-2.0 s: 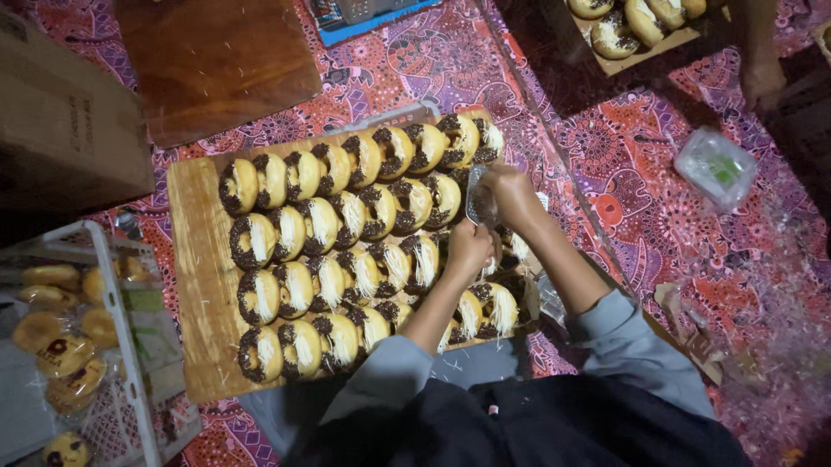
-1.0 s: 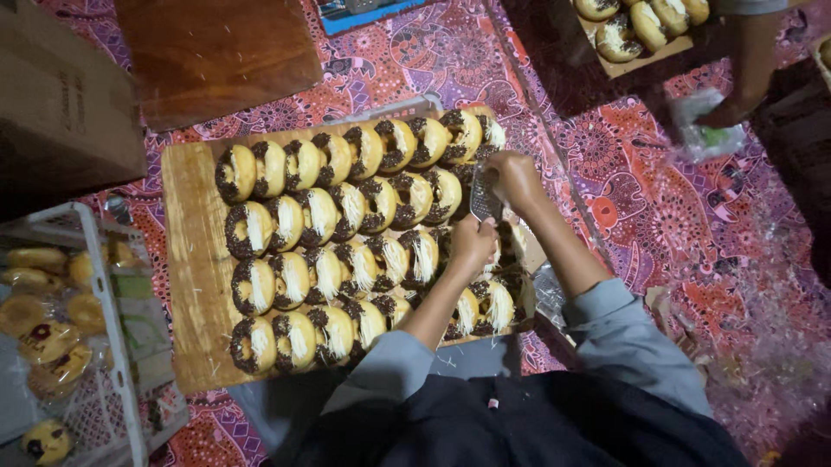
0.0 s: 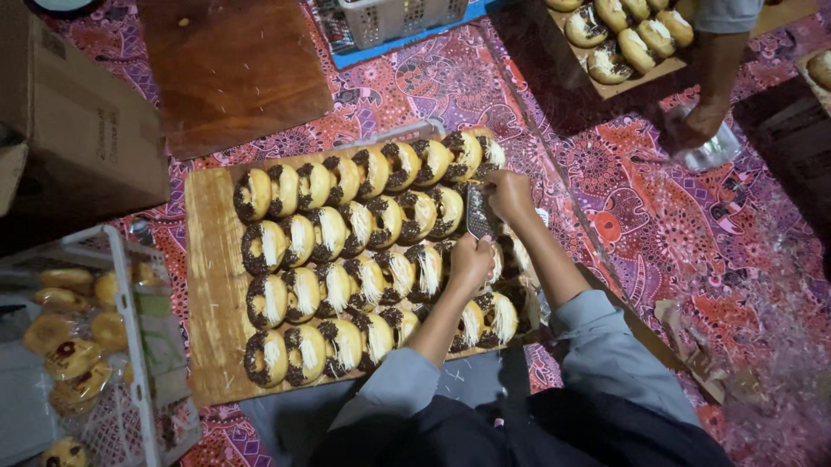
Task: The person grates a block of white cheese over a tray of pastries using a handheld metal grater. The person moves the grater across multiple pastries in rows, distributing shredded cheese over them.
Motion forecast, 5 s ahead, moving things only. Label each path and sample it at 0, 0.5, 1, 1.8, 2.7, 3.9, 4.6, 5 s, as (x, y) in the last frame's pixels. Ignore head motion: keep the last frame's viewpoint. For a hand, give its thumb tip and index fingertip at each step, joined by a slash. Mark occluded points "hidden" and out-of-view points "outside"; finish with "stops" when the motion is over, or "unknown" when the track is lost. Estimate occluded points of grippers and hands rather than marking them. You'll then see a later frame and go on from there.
handheld metal grater: (478, 210) (446, 257) (487, 226) (485, 242) (462, 278) (465, 150) stops
small cheese scrap: hidden (501, 179) (508, 196) hidden hidden (477, 131) (475, 136) (475, 142)
left hand: (490, 237)/(490, 245) (452, 292)/(459, 295) (493, 255)/(496, 260) (490, 273)/(496, 278) (461, 311)/(466, 318) (473, 174)/(477, 181) (474, 177)/(477, 186) (473, 179)/(476, 189)
right hand: (492, 189)/(484, 184) (500, 180)/(501, 175) (507, 198)/(506, 189) (501, 188)/(496, 187) (554, 236)/(555, 230) (479, 134)/(473, 125) (476, 135)/(472, 128) (476, 145)/(471, 140)

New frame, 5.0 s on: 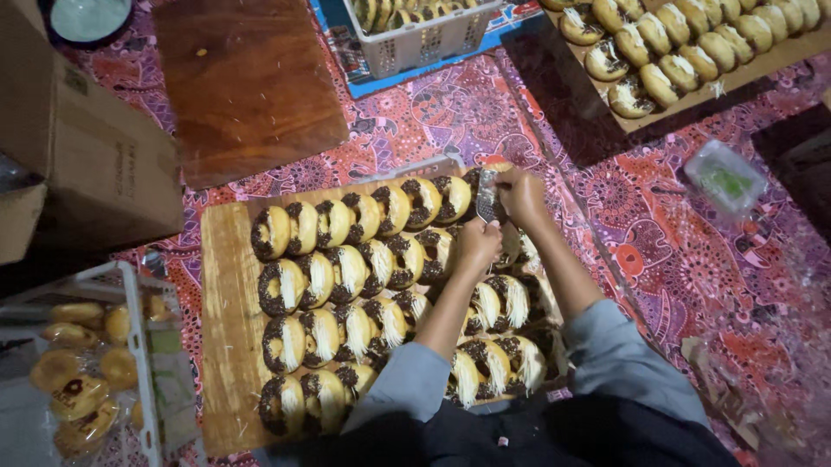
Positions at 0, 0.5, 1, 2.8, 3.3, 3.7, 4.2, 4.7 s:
handheld metal grater: (488, 197) (491, 203) (488, 202) outside outside outside outside outside
block of white cheese: hidden hidden hidden hidden (638, 398) (638, 398) (643, 386) (695, 416)
long cardboard cheese box: hidden hidden hidden (647, 380) (639, 378) (641, 381) (637, 366) (637, 366)
left hand: (499, 223)/(502, 233) (500, 227)/(505, 234) (497, 228)/(501, 239) outside unknown
right hand: (501, 187)/(496, 181) (497, 183)/(497, 179) (503, 180)/(497, 177) (645, 367)/(642, 355) (669, 420)/(681, 414) (656, 407)/(663, 413) (626, 381)/(640, 388) (701, 438)/(690, 392)

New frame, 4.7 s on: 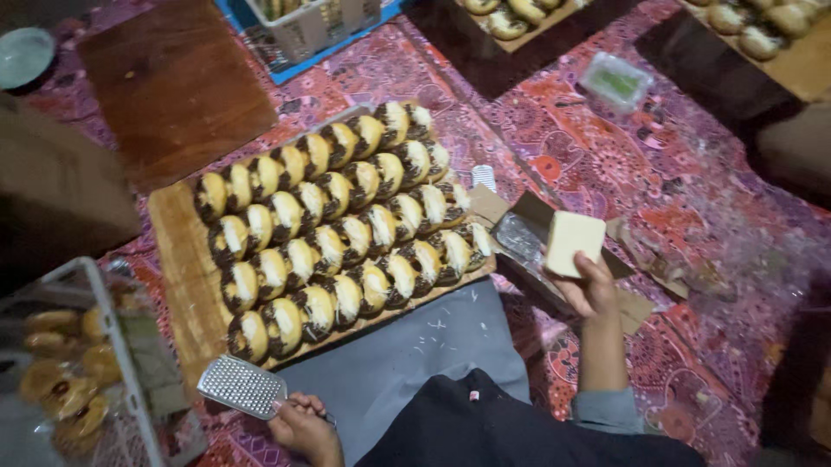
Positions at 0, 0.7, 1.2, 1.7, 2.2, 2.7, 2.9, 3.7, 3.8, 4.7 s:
handheld metal grater: (243, 387) (302, 304) (399, 165) (383, 111) (391, 122) (396, 136) (392, 155) (388, 193) (380, 179) (378, 211)
block of white cheese: (574, 244) (533, 250) (433, 146) (393, 94) (390, 94) (393, 99) (396, 99) (408, 156) (394, 155) (379, 148)
left hand: (276, 403)/(291, 402) (321, 343)/(331, 343) (406, 192)/(411, 195) (399, 130)/(409, 139) (410, 146)/(411, 144) (408, 154)/(413, 162) (407, 178)/(415, 187) (399, 219)/(405, 226) (393, 201)/(401, 207) (390, 232)/(398, 245)
right hand: (581, 258)/(572, 232) (532, 256)/(550, 229) (432, 161)/(449, 109) (393, 102)/(391, 59) (391, 96)/(388, 65) (392, 102)/(389, 71) (395, 98)/(394, 68) (412, 160)/(419, 116) (403, 163)/(406, 123) (382, 145)/(381, 110)

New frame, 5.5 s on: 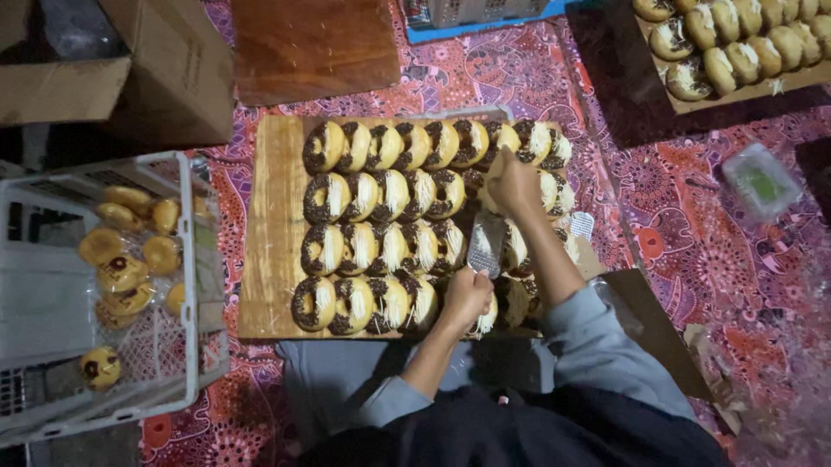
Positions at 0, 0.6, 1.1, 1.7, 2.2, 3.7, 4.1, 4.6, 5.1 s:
handheld metal grater: (484, 245) (461, 223) (217, 356) (268, 427) (322, 202) (332, 166) (329, 160) (358, 173) (364, 188)
block of white cheese: (496, 180) (465, 182) (558, 185) (638, 245) (364, 179) (342, 125) (334, 128) (364, 129) (365, 139)
left hand: (485, 271)/(488, 277) (468, 247)/(472, 257) (294, 383)/(301, 378) (283, 443)/(286, 448) (329, 229)/(337, 232) (336, 194)/(343, 193) (336, 190)/(340, 180) (364, 197)/(367, 205) (369, 217)/(375, 226)
right hand: (501, 180)/(509, 145) (464, 183)/(472, 154) (560, 188)/(574, 156) (642, 249)/(663, 213) (369, 188)/(376, 144) (341, 136)/(350, 97) (333, 133)/(337, 100) (363, 133)/(371, 96) (363, 138)/(370, 108)

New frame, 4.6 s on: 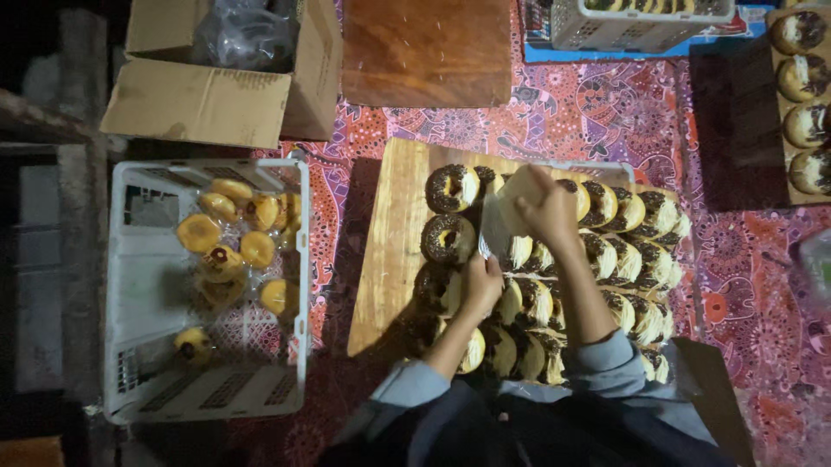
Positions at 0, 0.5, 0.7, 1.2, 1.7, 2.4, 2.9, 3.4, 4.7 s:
handheld metal grater: (491, 231) (493, 246) (507, 261) (522, 230) (544, 230) (572, 255) (581, 254) (603, 227) (588, 275)
block of white cheese: (518, 198) (502, 194) (531, 199) (531, 197) (581, 205) (599, 196) (589, 199) (650, 207) (594, 212)
left hand: (494, 258)/(494, 264) (496, 279)/(499, 287) (506, 292)/(508, 289) (524, 259)/(524, 254) (546, 259)/(548, 275) (575, 288)/(573, 289) (580, 282)/(575, 280) (604, 257)/(600, 259) (593, 304)/(592, 311)
right hand: (518, 203)/(533, 166) (502, 195)/(513, 163) (534, 199)/(547, 168) (532, 197)/(539, 171) (580, 211)/(592, 176) (600, 197)/(610, 171) (596, 200)/(595, 170) (644, 219)/(654, 182) (607, 214)/(604, 183)

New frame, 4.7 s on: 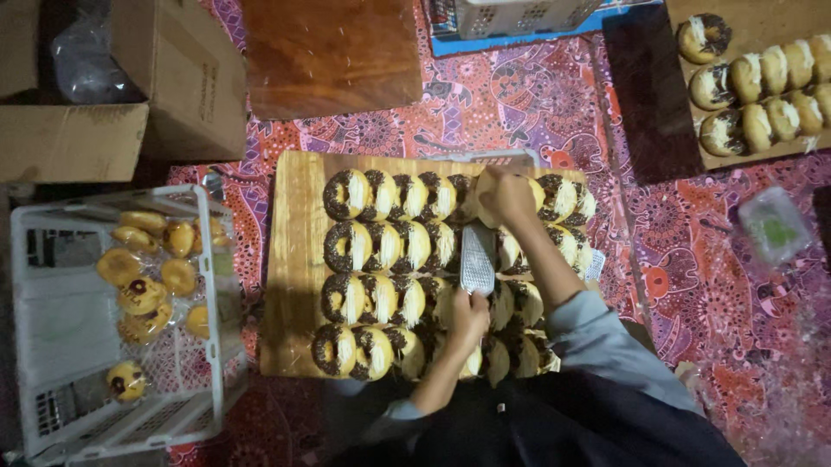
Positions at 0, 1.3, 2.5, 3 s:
handheld metal grater: (478, 259) (507, 297) hidden hidden
block of white cheese: (483, 196) (570, 206) (664, 446) (664, 446)
left hand: (483, 289)/(486, 295) (507, 331)/(512, 333) (418, 463)/(406, 435) outside/(412, 452)
right hand: (493, 196)/(489, 165) (571, 211)/(591, 195) (566, 451)/(578, 444) outside

